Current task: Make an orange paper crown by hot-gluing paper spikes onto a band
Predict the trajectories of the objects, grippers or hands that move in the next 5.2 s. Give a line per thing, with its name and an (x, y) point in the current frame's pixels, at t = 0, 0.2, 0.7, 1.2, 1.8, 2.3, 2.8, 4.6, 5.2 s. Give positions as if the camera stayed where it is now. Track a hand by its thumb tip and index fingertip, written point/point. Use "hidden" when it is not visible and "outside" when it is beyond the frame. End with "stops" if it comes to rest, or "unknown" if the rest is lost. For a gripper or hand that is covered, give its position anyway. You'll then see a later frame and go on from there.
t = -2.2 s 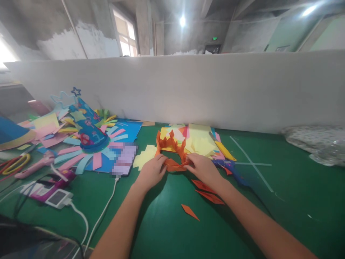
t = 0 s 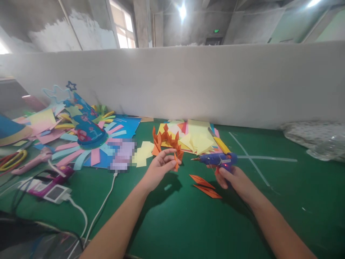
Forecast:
blue hot glue gun: (218, 160) (218, 160) (217, 160) (212, 165) (207, 169) (207, 169) (207, 169) hidden (224, 164)
orange paper spike: (176, 161) (177, 162) (176, 163) (177, 164) (177, 168) (177, 168) (176, 168) (169, 159) (162, 154)
left hand: (177, 161)/(175, 152) (177, 162)/(174, 152) (179, 164)/(179, 162) (177, 159)/(175, 161) (177, 159)/(175, 169) (177, 160)/(174, 169) (177, 159)/(174, 168) (167, 152)/(167, 158) (162, 149)/(164, 152)
right hand: (217, 167)/(220, 181) (216, 166)/(214, 177) (216, 165)/(213, 175) (209, 171)/(213, 182) (204, 176)/(210, 185) (204, 177)/(211, 185) (204, 177)/(213, 187) unknown

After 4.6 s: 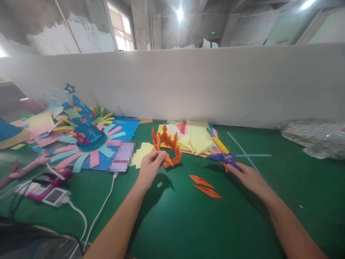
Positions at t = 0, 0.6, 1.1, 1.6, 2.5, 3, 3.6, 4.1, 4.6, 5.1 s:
orange paper spike: (169, 160) (161, 154) (164, 152) (165, 153) (175, 161) (179, 148) (174, 146) (172, 148) stops
left hand: (166, 152)/(167, 158) (161, 150)/(163, 153) (164, 154)/(168, 155) (159, 161)/(160, 161) (163, 154)/(162, 156) (162, 152)/(161, 152) (167, 157)/(166, 150) stops

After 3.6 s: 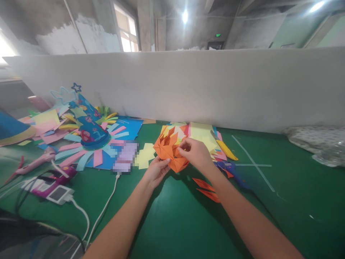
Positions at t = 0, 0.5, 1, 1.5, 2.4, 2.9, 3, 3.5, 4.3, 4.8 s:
right hand: (181, 149)/(181, 150) (179, 153)/(180, 154) (179, 154)/(179, 156) (178, 155)/(178, 156) (177, 160)/(174, 152) (176, 159)/(175, 154) (177, 157)/(175, 155) stops

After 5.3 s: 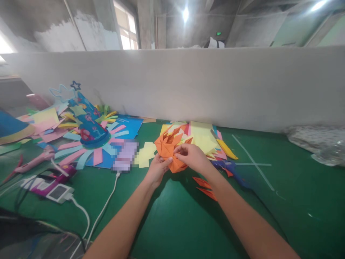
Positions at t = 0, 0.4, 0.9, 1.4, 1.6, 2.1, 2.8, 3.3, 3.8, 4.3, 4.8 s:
orange paper crown: (172, 149) (172, 149) (172, 149) (173, 148) (174, 148) (176, 148) (175, 147) (178, 147) (183, 150) stops
blue hot glue gun: (227, 167) (227, 167) (227, 167) (227, 167) (227, 167) (227, 167) (227, 167) (227, 167) (227, 167) (228, 170) (239, 162)
orange paper spike: (203, 183) (203, 183) (203, 183) (203, 183) (203, 183) hidden hidden hidden (210, 188) (199, 185) (196, 186)
left hand: (174, 157)/(169, 151) (174, 157)/(168, 148) (173, 157)/(167, 146) (173, 156)/(167, 145) (171, 155)/(167, 145) (172, 155)/(170, 149) (171, 155)/(168, 152) (150, 150)/(145, 145) (207, 200)/(216, 187) (199, 190)/(198, 189) (192, 190)/(192, 189)
right hand: (177, 155)/(175, 155) (177, 155)/(174, 154) (176, 154)/(174, 152) (175, 154)/(175, 151) (175, 156)/(176, 149) (181, 162)/(179, 156) (180, 160)/(177, 156) (179, 160)/(177, 155) (243, 165)/(242, 168) (228, 178)/(230, 174) (233, 174)/(232, 172)

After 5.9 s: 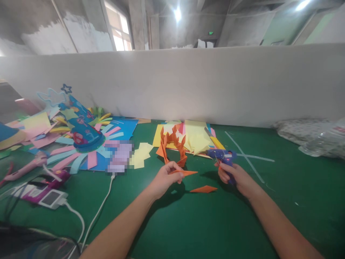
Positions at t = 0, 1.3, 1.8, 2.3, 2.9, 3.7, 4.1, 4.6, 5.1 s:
blue hot glue gun: (222, 157) (210, 171) stops
orange paper spike: (186, 173) (180, 174) (179, 175) (178, 173) (177, 171) (177, 171) (176, 170) stops
left hand: (186, 175)/(180, 174) (178, 168)/(178, 168) (178, 167)/(179, 169) (179, 168)/(177, 159) (177, 165)/(176, 161) (177, 165)/(176, 161) (175, 164)/(175, 159) (174, 162)/(173, 157) (173, 161)/(172, 157)
right hand: (219, 163)/(216, 167) (210, 181)/(209, 185) (208, 180)/(209, 185) (209, 179)/(209, 184) (209, 179)/(208, 182) (209, 179)/(208, 182) (210, 179)/(209, 183) (210, 179)/(209, 182) (211, 177)/(212, 182)

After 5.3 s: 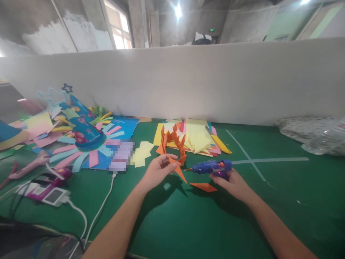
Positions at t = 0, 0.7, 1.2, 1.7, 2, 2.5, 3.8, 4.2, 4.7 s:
orange paper crown: (172, 145) (172, 145) (172, 145) (172, 145) (172, 145) (172, 145) (174, 147) (176, 150) (175, 152)
blue hot glue gun: (213, 168) (216, 158) (223, 158) (222, 160) (222, 161) (222, 161) hidden hidden hidden
orange paper spike: (179, 171) (176, 166) (172, 160) (172, 164) (175, 167) (173, 166) (175, 160) (182, 146) (178, 145)
left hand: (177, 163)/(177, 159) (172, 158)/(172, 154) (165, 153)/(165, 151) (170, 157)/(171, 153) (171, 158)/(176, 157) (153, 148)/(156, 153) (165, 152)/(170, 152) stops
right hand: (212, 176)/(213, 180) (219, 167)/(217, 158) (227, 163)/(228, 165) (196, 164)/(193, 159) (172, 161)/(168, 157) (172, 159)/(174, 162) (175, 149)/(176, 152) (183, 139)/(183, 141) (181, 140)/(184, 144)

